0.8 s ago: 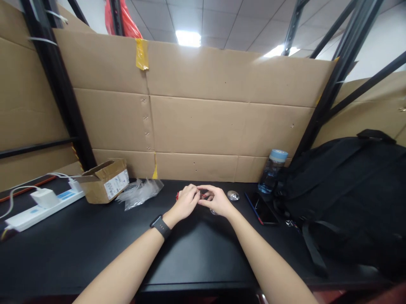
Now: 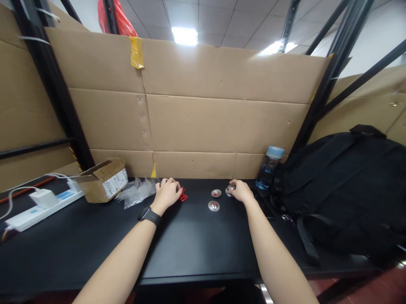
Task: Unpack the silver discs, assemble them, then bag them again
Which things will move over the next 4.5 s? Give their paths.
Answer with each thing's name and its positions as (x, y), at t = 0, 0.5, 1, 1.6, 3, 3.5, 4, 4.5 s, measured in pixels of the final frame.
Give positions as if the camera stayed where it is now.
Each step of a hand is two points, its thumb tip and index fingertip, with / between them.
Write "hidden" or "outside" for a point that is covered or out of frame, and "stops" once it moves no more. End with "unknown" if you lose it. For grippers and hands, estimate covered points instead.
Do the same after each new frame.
silver disc: (214, 206) (214, 206) (214, 206) (214, 206) (202, 192) (205, 194) (218, 184) (229, 190)
left hand: (182, 188)/(179, 192) (181, 191)/(179, 191) (180, 190)/(180, 190) (181, 190)/(180, 191) (201, 195)/(200, 194) (199, 192)/(199, 195) (188, 192)/(186, 196) (185, 192)/(183, 195)
right hand: (229, 190)/(229, 184) (227, 193)/(227, 188) (229, 193)/(228, 188) (229, 195)/(229, 189) (202, 193)/(203, 190) (198, 205)/(197, 188) (212, 192)/(214, 184) (227, 194)/(228, 187)

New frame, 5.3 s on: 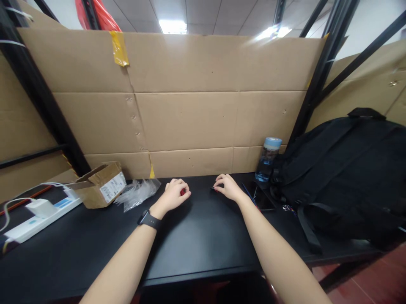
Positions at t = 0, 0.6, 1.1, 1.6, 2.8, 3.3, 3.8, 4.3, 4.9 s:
silver disc: (216, 187) (198, 189) (198, 188) (198, 187) (225, 180) (228, 184) stops
left hand: (190, 192)/(187, 194) (198, 191)/(200, 190) (197, 189)/(199, 189) (194, 188)/(194, 192) (186, 191)/(183, 196) (181, 191)/(178, 194) (181, 190)/(179, 193) (185, 192)/(185, 193) (185, 192)/(186, 193)
right hand: (214, 188)/(214, 189) (202, 186)/(201, 185) (199, 185)/(197, 183) (197, 194)/(196, 183) (225, 186)/(223, 180) (228, 189)/(227, 182) stops

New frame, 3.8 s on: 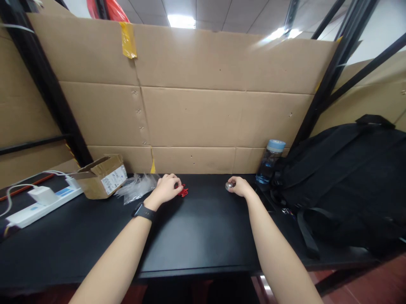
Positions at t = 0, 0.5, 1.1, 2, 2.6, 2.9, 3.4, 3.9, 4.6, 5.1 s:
left hand: (182, 187)/(180, 190) (186, 189)/(186, 190) (186, 189)/(186, 190) (185, 188)/(186, 190) (185, 189)/(186, 191) (185, 188)/(186, 190) (186, 189)/(187, 191) (187, 190)/(188, 192) (187, 199)/(186, 180) (190, 197)/(184, 184)
right hand: (230, 191)/(228, 183) (229, 191)/(228, 182) (229, 189)/(230, 180) (229, 188)/(230, 181) (229, 189)/(230, 187) (228, 184)/(227, 178) (228, 186)/(227, 183) (229, 187)/(228, 183) (228, 185)/(228, 182) (207, 203)/(207, 189)

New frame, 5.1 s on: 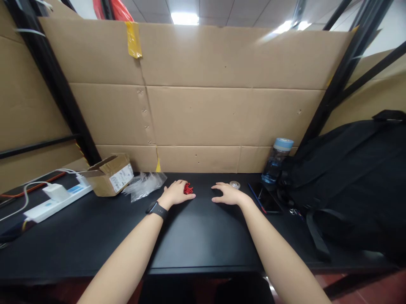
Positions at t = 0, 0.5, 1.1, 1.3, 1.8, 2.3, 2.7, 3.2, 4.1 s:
silver disc: (235, 184) (235, 184) (235, 184) (235, 184) (233, 184) (233, 184) (211, 179) (204, 183) (205, 186)
small red pin: hidden hidden hidden hidden hidden (191, 180) (200, 183) (201, 184) (204, 187)
left hand: (195, 195)/(189, 182) (194, 195)/(191, 184) (194, 195)/(191, 184) (193, 190)/(191, 179) (189, 189)/(188, 191) (192, 180)/(191, 180) (201, 184)/(201, 182) (200, 184)/(202, 184) (203, 186)/(203, 187)
right hand: (212, 201)/(211, 188) (213, 199)/(210, 188) (213, 200)/(210, 188) (214, 196)/(211, 187) (232, 186)/(230, 180) (234, 183)/(230, 180) (211, 183)/(209, 176) (201, 188)/(203, 178) (206, 187)/(203, 189)

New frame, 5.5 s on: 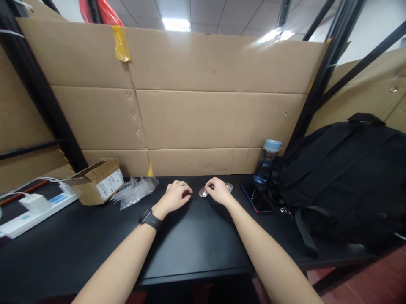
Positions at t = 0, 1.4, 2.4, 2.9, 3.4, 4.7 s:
silver disc: (229, 187) (226, 186) (197, 184) (195, 185) stops
small red pin: hidden (185, 196) (193, 184) (194, 187) (193, 188) (195, 186)
left hand: (189, 196)/(192, 194) (183, 198)/(184, 198) (194, 188)/(193, 183) (194, 189)/(195, 189) (192, 189)/(193, 191) (194, 187)/(196, 188)
right hand: (207, 187)/(207, 189) (228, 189)/(225, 184) (199, 194)/(199, 177) (196, 195)/(197, 179) (195, 197)/(196, 182) (195, 195)/(199, 189)

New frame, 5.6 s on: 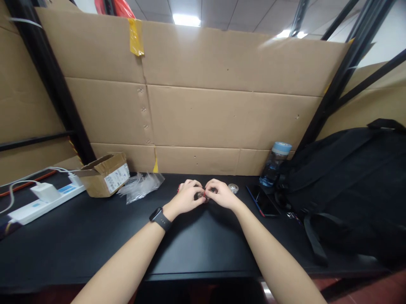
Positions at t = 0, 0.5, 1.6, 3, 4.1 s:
silver disc: (207, 193) (207, 193) (211, 191) (206, 179) (211, 192)
silver disc: (200, 196) (203, 205) (205, 196) (204, 179) (210, 193)
left hand: (206, 200)/(205, 198) (205, 201)/(204, 201) (204, 210)/(209, 197) (200, 191)/(205, 174) (196, 187)/(198, 177)
right hand: (206, 193)/(206, 196) (211, 191)/(209, 192) (216, 193)/(209, 192) (205, 185)/(205, 175) (214, 196)/(210, 189)

